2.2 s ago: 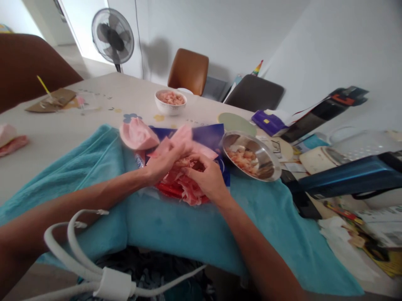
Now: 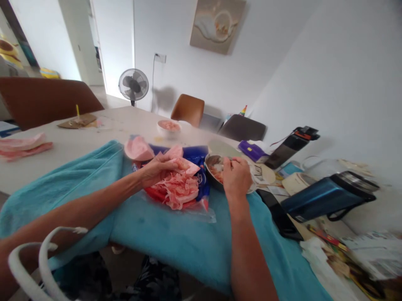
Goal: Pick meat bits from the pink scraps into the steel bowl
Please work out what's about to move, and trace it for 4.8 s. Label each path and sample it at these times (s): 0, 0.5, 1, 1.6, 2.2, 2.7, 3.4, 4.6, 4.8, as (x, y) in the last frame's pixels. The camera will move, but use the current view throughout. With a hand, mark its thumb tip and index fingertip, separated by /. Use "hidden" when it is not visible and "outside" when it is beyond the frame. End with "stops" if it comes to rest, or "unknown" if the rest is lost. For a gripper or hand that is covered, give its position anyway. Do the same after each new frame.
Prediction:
pink fleshy piece with membrane: (182, 166) (183, 165) (180, 168) (182, 167) (179, 173) (179, 176) (182, 175) (176, 173) (174, 174)
left hand: (181, 167)/(180, 165) (181, 167)/(181, 166) (182, 170)/(178, 168) (178, 162)/(178, 166) (180, 165)/(178, 171) (180, 167)/(177, 172) (181, 166)/(179, 170) (176, 172)/(182, 172) (173, 171)/(175, 171)
right hand: (227, 159)/(223, 162) (233, 161)/(231, 160) (181, 170)/(181, 167) (188, 163)/(184, 170) (185, 167)/(184, 173) (183, 170)/(183, 174) (186, 170)/(186, 175) (186, 168)/(187, 174) (183, 167)/(182, 173)

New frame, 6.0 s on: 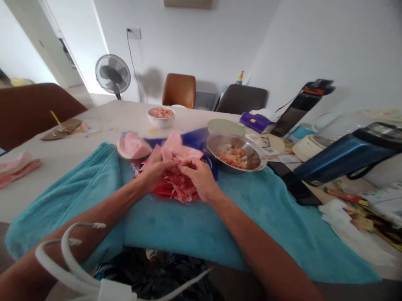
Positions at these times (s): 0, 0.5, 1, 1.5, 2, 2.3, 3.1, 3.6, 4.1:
right hand: (179, 168)/(181, 167) (183, 167)/(185, 166) (187, 161)/(189, 164) (201, 147)/(202, 148) (238, 143)/(234, 143) (233, 137)/(230, 143) (179, 168)/(172, 160) (183, 166)/(176, 167) (189, 159)/(186, 162)

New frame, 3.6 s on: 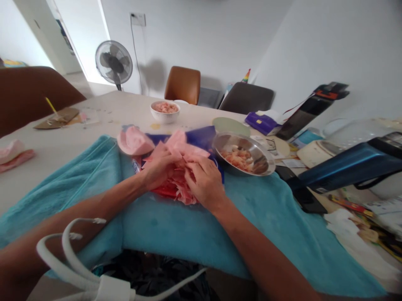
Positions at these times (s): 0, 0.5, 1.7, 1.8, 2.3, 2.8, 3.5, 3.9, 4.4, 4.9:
pink fleshy piece with membrane: (180, 165) (181, 162) (177, 155) (172, 154) (181, 161) (184, 165) (186, 170) (186, 167) stops
left hand: (186, 157)/(183, 160) (183, 156)/(185, 157) (176, 151)/(180, 150) (174, 150)/(179, 145) (181, 164)/(188, 150) (183, 168)/(190, 154) (185, 168)/(188, 167) (187, 162)/(191, 163) (187, 162)/(184, 165) (188, 165)/(183, 169)
right hand: (189, 167)/(181, 167) (197, 160)/(192, 163) (200, 153)/(201, 159) (201, 154)/(200, 160) (189, 161)/(187, 154) (186, 167)/(185, 168) (190, 163)/(190, 162) (191, 159)/(191, 159) (185, 163)/(186, 162) (190, 161)/(192, 165)

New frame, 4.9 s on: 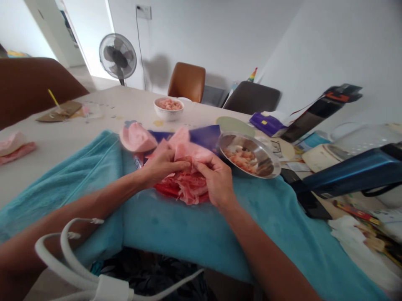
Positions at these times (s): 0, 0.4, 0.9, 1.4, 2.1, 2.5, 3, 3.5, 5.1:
left hand: (192, 164)/(186, 168) (190, 162)/(189, 167) (189, 158)/(188, 165) (185, 152)/(189, 157) (191, 170)/(194, 163) (192, 167)/(189, 165) (175, 147)/(175, 146) (233, 136)/(238, 134) (189, 154)/(194, 166)
right hand: (194, 161)/(196, 165) (195, 162)/(200, 164) (194, 158)/(196, 161) (201, 155)/(203, 159) (199, 154)/(202, 159) (202, 153)/(205, 158) (203, 157)/(205, 159) (203, 159)/(204, 162) (194, 161)/(193, 167)

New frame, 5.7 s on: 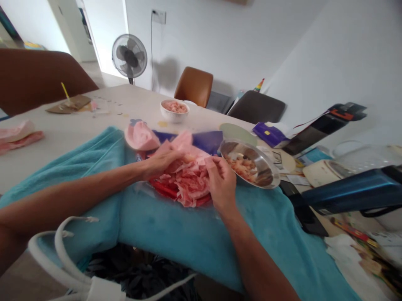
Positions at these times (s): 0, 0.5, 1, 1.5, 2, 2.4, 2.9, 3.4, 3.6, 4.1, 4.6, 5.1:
pink fleshy piece with membrane: (188, 158) (188, 161) (190, 164) (190, 165) (188, 164) (189, 164) (188, 165) (185, 166) (186, 165) (185, 163) (183, 162) (171, 154)
left hand: (189, 152)/(182, 171) (192, 168)/(195, 167) (189, 169)/(195, 160) (190, 168)/(193, 163) (190, 169)/(195, 170) (190, 169)/(191, 171) (190, 171)/(192, 169) (187, 172)/(188, 172) (190, 171)/(190, 171) (191, 171)/(192, 171) (189, 167)/(185, 171) (180, 152)/(168, 160)
right hand: (207, 159)/(203, 163) (195, 167)/(194, 168) (204, 164)/(202, 163) (194, 172)/(188, 162) (195, 168)/(193, 166) (196, 165)/(198, 165) (195, 164)/(196, 164) (190, 166)/(192, 166) (193, 165)/(194, 165) (197, 164)/(198, 166) (197, 163)/(199, 165) (205, 158)/(207, 162)

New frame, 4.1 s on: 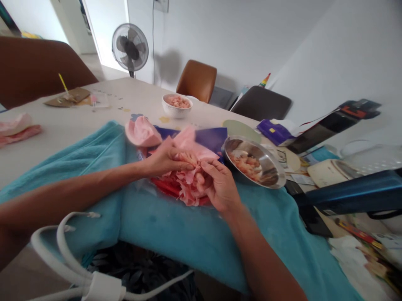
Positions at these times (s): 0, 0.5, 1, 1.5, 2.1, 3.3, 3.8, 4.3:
pink fleshy piece with membrane: (188, 161) (186, 159) (174, 151) (177, 154) (185, 163) (184, 161) (181, 160) (178, 160)
left hand: (194, 169)/(195, 169) (192, 166)/(188, 169) (184, 150)/(170, 157) (184, 159)/(182, 159) (195, 169)/(194, 164) (188, 158)/(184, 163) unknown
right hand: (201, 162)/(202, 164) (201, 161)/(203, 163) (210, 156)/(211, 160) (204, 158)/(205, 162) (197, 159)/(196, 161) (199, 161)/(200, 165) (220, 154)/(220, 153) (266, 147)/(261, 149)

